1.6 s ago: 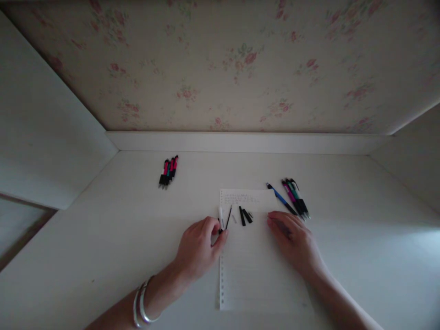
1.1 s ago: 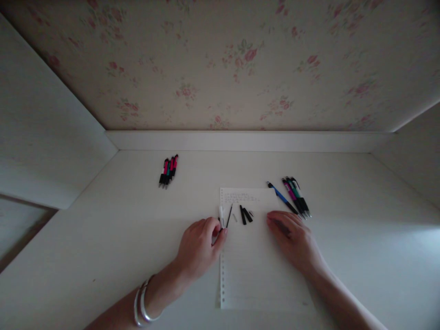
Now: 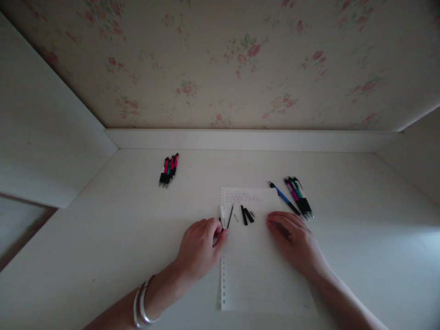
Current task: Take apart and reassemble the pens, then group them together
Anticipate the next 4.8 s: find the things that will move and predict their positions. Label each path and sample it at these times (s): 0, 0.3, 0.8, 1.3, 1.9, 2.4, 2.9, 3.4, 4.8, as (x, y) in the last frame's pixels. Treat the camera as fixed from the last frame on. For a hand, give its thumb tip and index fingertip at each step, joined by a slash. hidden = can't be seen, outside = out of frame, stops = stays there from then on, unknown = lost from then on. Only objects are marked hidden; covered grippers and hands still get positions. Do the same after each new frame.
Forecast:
white upper pen barrel with black clip: (222, 217) (222, 217) (222, 217) (222, 217) (215, 213) (213, 212) (211, 211) stops
thin ink refill: (230, 216) (230, 216) (230, 216) (230, 216) (227, 227) (226, 232) (220, 238) hidden (245, 217)
left hand: (224, 231)/(219, 236) (223, 231)/(221, 234) (222, 231)/(222, 233) (220, 222)/(220, 221) (215, 223)/(222, 221) (216, 217)/(220, 208) (215, 216)/(219, 217) (224, 230)/(225, 239) (220, 221)/(220, 222)
right hand: (270, 221)/(267, 221) (270, 223)/(267, 222) (270, 222)/(267, 222) (258, 227)/(251, 225) (230, 232)/(226, 236) (227, 233)/(228, 236) (226, 230)/(226, 234) (230, 225)/(228, 228) (242, 219)/(236, 219)

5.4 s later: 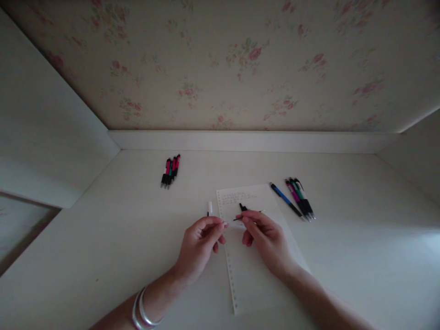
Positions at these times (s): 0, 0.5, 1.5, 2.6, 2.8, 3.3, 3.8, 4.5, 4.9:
white upper pen barrel with black clip: (210, 210) (210, 210) (210, 214) (223, 218) (223, 221) (221, 225) stops
left hand: (225, 224)/(223, 223) (226, 224)/(224, 225) (214, 219)/(211, 210) (216, 224)/(220, 219) (218, 225)/(223, 220) (223, 230)/(225, 223) (226, 230)/(227, 223) stops
right hand: (244, 217)/(239, 217) (244, 218)/(240, 217) (247, 214)/(244, 213) (248, 213)/(245, 211) (245, 218)/(239, 216) (241, 226)/(231, 215) (242, 229)/(233, 211) (241, 236)/(233, 217) (246, 231)/(248, 230)

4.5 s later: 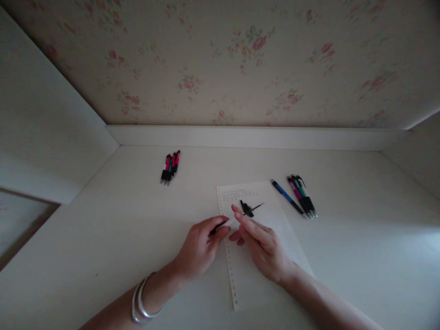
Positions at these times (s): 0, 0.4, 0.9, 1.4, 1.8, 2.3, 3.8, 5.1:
white upper pen barrel with black clip: (221, 225) (222, 226) (226, 230) (225, 229) (229, 243) (230, 238) (230, 233) hidden
thin ink refill: (249, 212) (248, 215) (252, 216) (251, 219) (251, 233) (238, 223) (237, 226) (235, 227)
small pen spring: hidden hidden hidden hidden hidden hidden (247, 214) (237, 226)
left hand: (228, 228)/(232, 222) (228, 229)/(230, 222) (231, 234)/(234, 228) (231, 232)/(232, 226) (236, 248)/(241, 239) (234, 240)/(239, 232) (233, 231)/(232, 244) (235, 233)/(234, 249)
right hand: (242, 233)/(234, 214) (247, 228)/(249, 227) (247, 217)/(242, 225) (246, 221)/(250, 243) (244, 236)/(240, 248) (251, 220)/(240, 218) (251, 212)/(251, 211) (240, 232)/(240, 214)

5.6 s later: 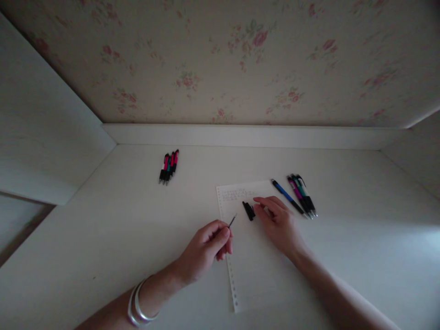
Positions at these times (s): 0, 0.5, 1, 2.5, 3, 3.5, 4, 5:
thin ink refill: (232, 222) (233, 221) (233, 223) (235, 232) hidden hidden hidden hidden
black lower pen barrel: (247, 211) (247, 211) (240, 212) (247, 222) (242, 235) (242, 235) (242, 235) (242, 229)
black rubber grip sleeve: (251, 210) (251, 210) (248, 207) (241, 211) stops
left hand: (231, 229)/(229, 244) (232, 229)/(231, 243) (232, 230)/(231, 243) (237, 237)/(234, 252) (240, 247)/(242, 242) (239, 243)/(242, 247) (241, 245)/(240, 250) (241, 245)/(243, 242)
right hand: (257, 205)/(252, 201) (256, 208)/(247, 201) (246, 217)/(244, 216) (244, 227)/(241, 224) (238, 243)/(236, 239) (243, 237)/(235, 236) (242, 236)/(244, 236) (244, 226)/(238, 234)

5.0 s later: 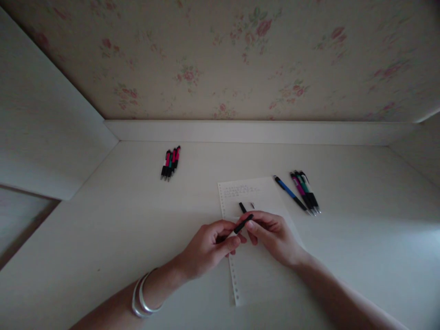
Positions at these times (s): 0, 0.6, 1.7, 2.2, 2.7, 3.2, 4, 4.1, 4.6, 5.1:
black lower pen barrel: (243, 224) (243, 224) (243, 229) (245, 231) (244, 229) (243, 230) (245, 231) (244, 229) (246, 233) (242, 230)
left hand: (242, 241)/(245, 238) (240, 234)/(240, 236) (234, 228)/(238, 251) (240, 236)/(241, 254) (239, 237)/(240, 256) (242, 240)/(239, 255) (244, 241)/(240, 257) (243, 239)/(240, 257) (245, 243)/(242, 259) (243, 240)/(242, 257)
right hand: (245, 222)/(240, 230) (243, 223)/(240, 228) (244, 232)/(237, 227) (241, 237)/(243, 241) (241, 238)/(230, 226) (241, 240)/(233, 234) (243, 240)/(238, 234) (241, 238)/(236, 233) (244, 243)/(239, 232) (244, 234)/(233, 226)

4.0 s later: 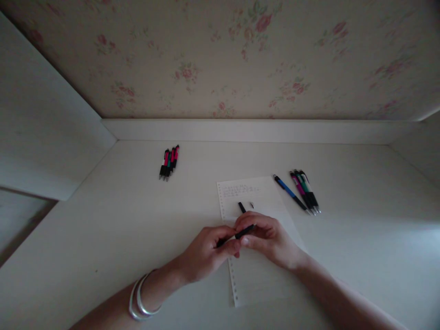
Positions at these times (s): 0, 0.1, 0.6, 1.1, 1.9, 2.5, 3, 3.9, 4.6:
black lower pen barrel: (244, 231) (243, 229) (245, 233) (241, 230) (229, 213) (236, 219) (237, 220) (239, 221) (240, 223)
black rubber grip sleeve: (242, 207) (242, 207) (242, 207) (242, 207) (242, 207) (240, 207) (243, 210) (255, 207) (252, 212)
left hand: (243, 242)/(239, 258) (243, 240)/(240, 257) (245, 244)/(241, 260) (242, 240)/(242, 258) (229, 222)/(232, 224) (235, 228)/(236, 234) (236, 229)/(237, 234) (236, 230)/(238, 237) (238, 231)/(239, 240)
right hand: (243, 241)/(238, 234) (241, 239)/(235, 233) (244, 244)/(239, 233) (243, 234)/(232, 226) (246, 213)/(244, 202) (248, 215)/(239, 212) (245, 217)/(240, 213) (261, 203)/(260, 198) (259, 207)/(257, 201)

